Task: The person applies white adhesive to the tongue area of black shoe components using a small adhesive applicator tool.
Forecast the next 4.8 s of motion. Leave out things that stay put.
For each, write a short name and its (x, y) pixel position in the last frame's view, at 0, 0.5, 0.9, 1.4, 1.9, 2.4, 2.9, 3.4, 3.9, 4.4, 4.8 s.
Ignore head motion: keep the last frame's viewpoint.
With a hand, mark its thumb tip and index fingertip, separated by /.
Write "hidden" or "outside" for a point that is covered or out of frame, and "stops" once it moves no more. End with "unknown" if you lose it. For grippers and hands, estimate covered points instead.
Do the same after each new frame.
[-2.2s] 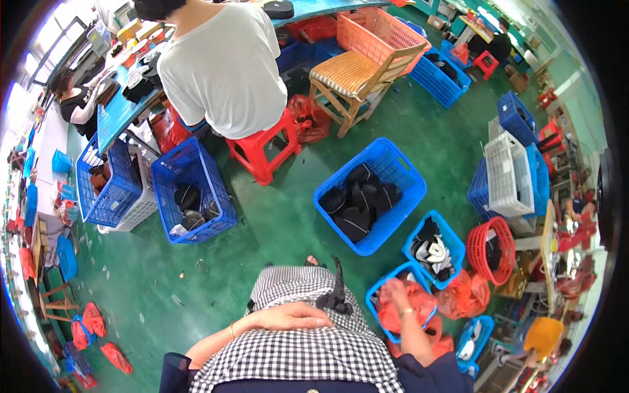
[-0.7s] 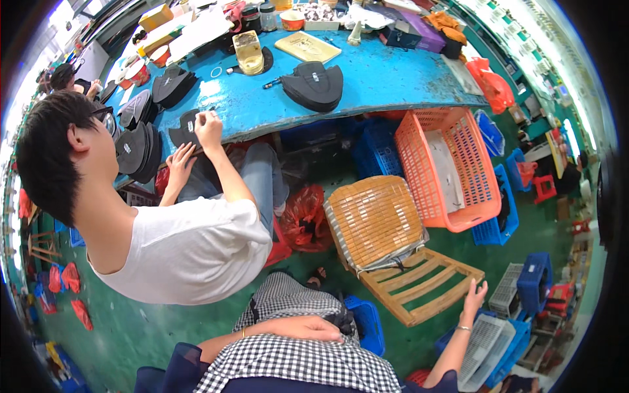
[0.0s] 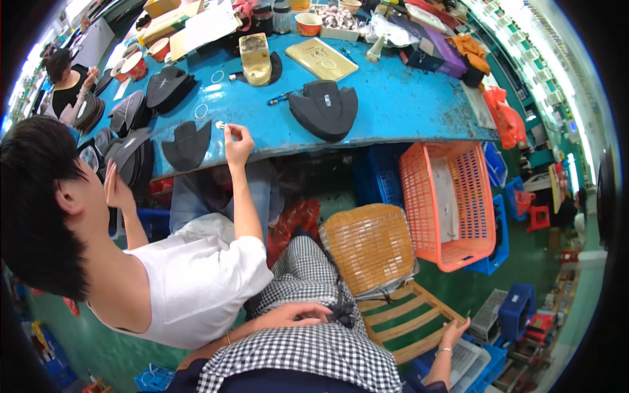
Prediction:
left hand: (319, 322)/(331, 312) (321, 273)/(329, 259) (324, 171)/(323, 167) (328, 174)/(324, 178) (332, 179)/(330, 181) (339, 236)/(329, 235) (201, 210)/(199, 199) (181, 149)/(184, 148) (194, 153)/(196, 149) (331, 205)/(327, 205) (337, 166)/(337, 174)
right hand: (458, 319)/(470, 315) (461, 268)/(472, 255) (402, 139)/(399, 137) (384, 120)/(383, 127) (387, 121)/(387, 128) (392, 114)/(395, 121) (388, 110)/(392, 113) (394, 113)/(398, 116) (396, 112)/(399, 117) (396, 115)/(396, 123) (394, 117)/(394, 125)

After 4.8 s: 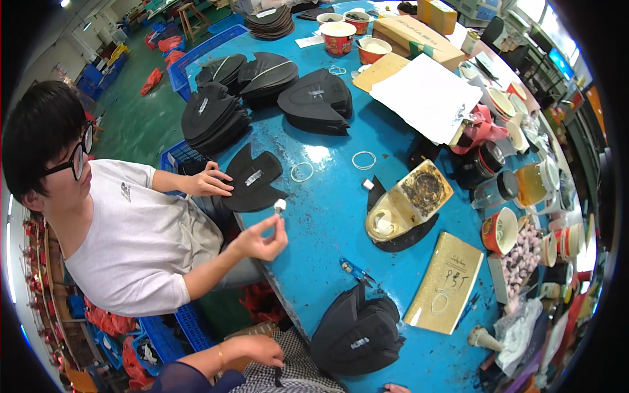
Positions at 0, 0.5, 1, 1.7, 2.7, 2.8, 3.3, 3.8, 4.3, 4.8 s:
left hand: (287, 362)/(285, 360) (305, 105)/(301, 92) (309, 108)/(309, 100) (307, 107)/(310, 98) (316, 337)/(315, 316) (315, 345)/(311, 321) (318, 349)/(313, 316) (303, 301)/(308, 298) (309, 300)/(314, 296) (323, 305)/(325, 301)
right hand: (393, 387)/(386, 387) (393, 392)/(387, 392) outside outside (390, 385)/(382, 385) (391, 384)/(383, 385) (389, 384)/(381, 385) (390, 387)/(382, 389) (381, 387)/(381, 384) (346, 370)/(352, 364)

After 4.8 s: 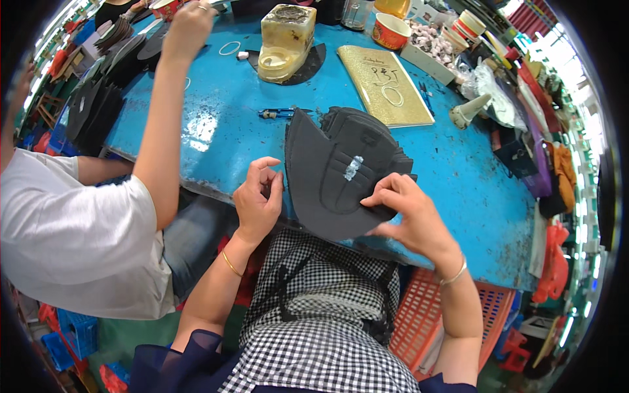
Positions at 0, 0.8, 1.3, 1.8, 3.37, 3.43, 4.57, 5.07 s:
stack of black shoe uppers: (344, 177) (344, 177) (344, 177) (344, 177) (344, 177) (344, 177) (257, 202) (329, 174)
black shoe upper piece: (353, 168) (449, 128) (467, 107) (364, 170) (360, 171) (360, 171) hidden (317, 168)
left hand: (278, 173)/(275, 162) (285, 197)/(279, 181) (284, 203)/(281, 186) (298, 214)/(285, 187) (286, 192)/(282, 167) (292, 194)/(281, 160) (135, 86)/(140, 79) (295, 210)/(276, 172)
right hand: (376, 222)/(373, 203) (491, 156)/(487, 141) (496, 164)/(497, 146) (377, 234)/(365, 232) (414, 199)/(426, 166) (403, 211)/(423, 172) (315, 242)/(316, 219) (385, 213)/(417, 164)

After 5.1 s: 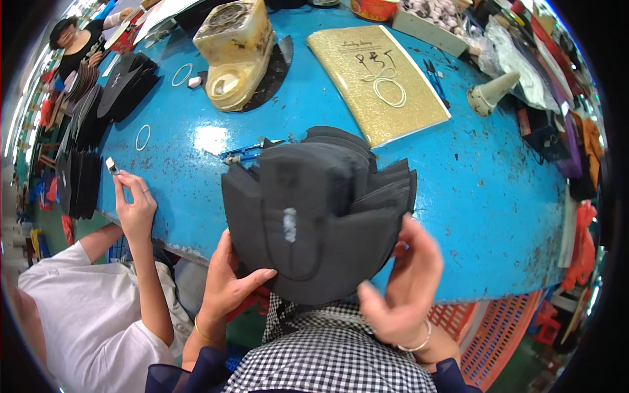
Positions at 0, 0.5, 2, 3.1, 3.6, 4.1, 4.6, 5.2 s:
metal clip applicator with white sponge tip: hidden hidden (112, 169) (112, 169) (112, 169) (115, 167) (95, 172) (379, 242)
stack of black shoe uppers: (310, 221) (315, 215) (322, 211) stops
black shoe upper piece: (290, 225) (315, 216) (323, 222) stops
left hand: (275, 271)/(254, 223) (266, 254)/(240, 207) (242, 241)/(238, 243) (244, 236)/(239, 241) (254, 234)/(250, 234) (259, 231)/(256, 223) (260, 229)/(257, 223) (279, 294)/(269, 286)
right hand: (367, 284)/(408, 230) (419, 263)/(428, 220) (344, 257)/(329, 244) (373, 253)/(361, 248) (178, 193)/(172, 181) (124, 175)/(135, 168) (114, 181)/(117, 169) (397, 229)/(392, 204)

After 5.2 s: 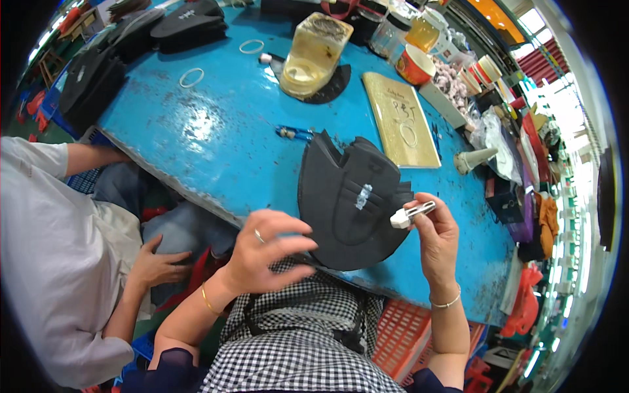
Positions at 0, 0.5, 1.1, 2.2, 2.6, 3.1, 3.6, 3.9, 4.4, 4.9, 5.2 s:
metal clip applicator with white sponge tip: (411, 213) (387, 200) (379, 185) (308, 63) (303, 62) (310, 64) (387, 182) (372, 206) (378, 187) (379, 184) (432, 176)
left hand: (306, 256)/(309, 242) (342, 278)/(351, 256) (344, 269)/(347, 262) (343, 273)/(351, 256) (342, 272)/(351, 254) (342, 273)/(353, 256) (341, 269)/(355, 256) (343, 268)/(354, 257) (342, 268)/(353, 257) (346, 270)/(352, 257) (336, 264)/(355, 250)
right hand: (414, 213)/(413, 197) (389, 213)/(396, 192) (385, 197)/(389, 179) (314, 66)/(313, 59) (304, 69)/(305, 60) (315, 75)/(314, 64) (392, 193)/(395, 176) (375, 225)/(379, 203) (381, 204)/(384, 184) (389, 196)/(393, 178) (441, 179)/(440, 167)

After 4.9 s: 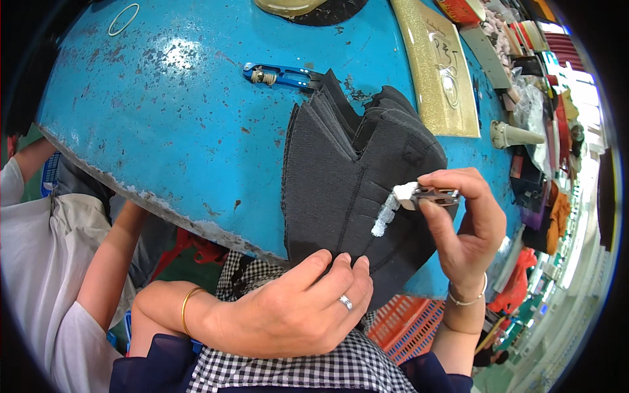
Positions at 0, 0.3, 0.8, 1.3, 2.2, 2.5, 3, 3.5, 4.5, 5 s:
metal clip applicator with white sponge tip: (424, 195) (499, 193) (428, 221) (430, 185) (423, 228) (422, 193) (490, 214) (401, 236) (446, 218) (523, 234)
black shoe upper piece: (385, 214) (381, 214) (264, 99) (264, 99) (264, 99) (264, 99) (264, 99) hidden hidden hidden
black shoe upper piece: hidden hidden (391, 205) (388, 209) (167, 117) (167, 117) (167, 117) (167, 117) hidden hidden
black shoe upper piece: hidden hidden hidden hidden (392, 206) (387, 212) (382, 217) (185, 105) (185, 105) hidden
black shoe upper piece: hidden hidden hidden hidden hidden hidden hidden (386, 205) (206, 120) (198, 113)
black shoe upper piece: hidden hidden hidden hidden hidden hidden hidden hidden (383, 201) (418, 222)
left hand: (349, 301)/(359, 282) (336, 299)/(367, 285) (288, 282)/(289, 248) (342, 295)/(351, 279) (301, 296)/(307, 265) (338, 295)/(350, 281) (324, 311)/(350, 303) (321, 304)/(340, 285) (233, 238)/(242, 212) (340, 349)/(348, 336)
right hand: (429, 201)/(443, 179) (509, 202)/(507, 175) (421, 227)/(438, 208) (421, 193)/(438, 175) (416, 233)/(432, 213) (415, 200)/(430, 183) (487, 227)/(499, 202) (395, 241)/(410, 223) (445, 226)/(465, 203) (528, 234)/(528, 217)

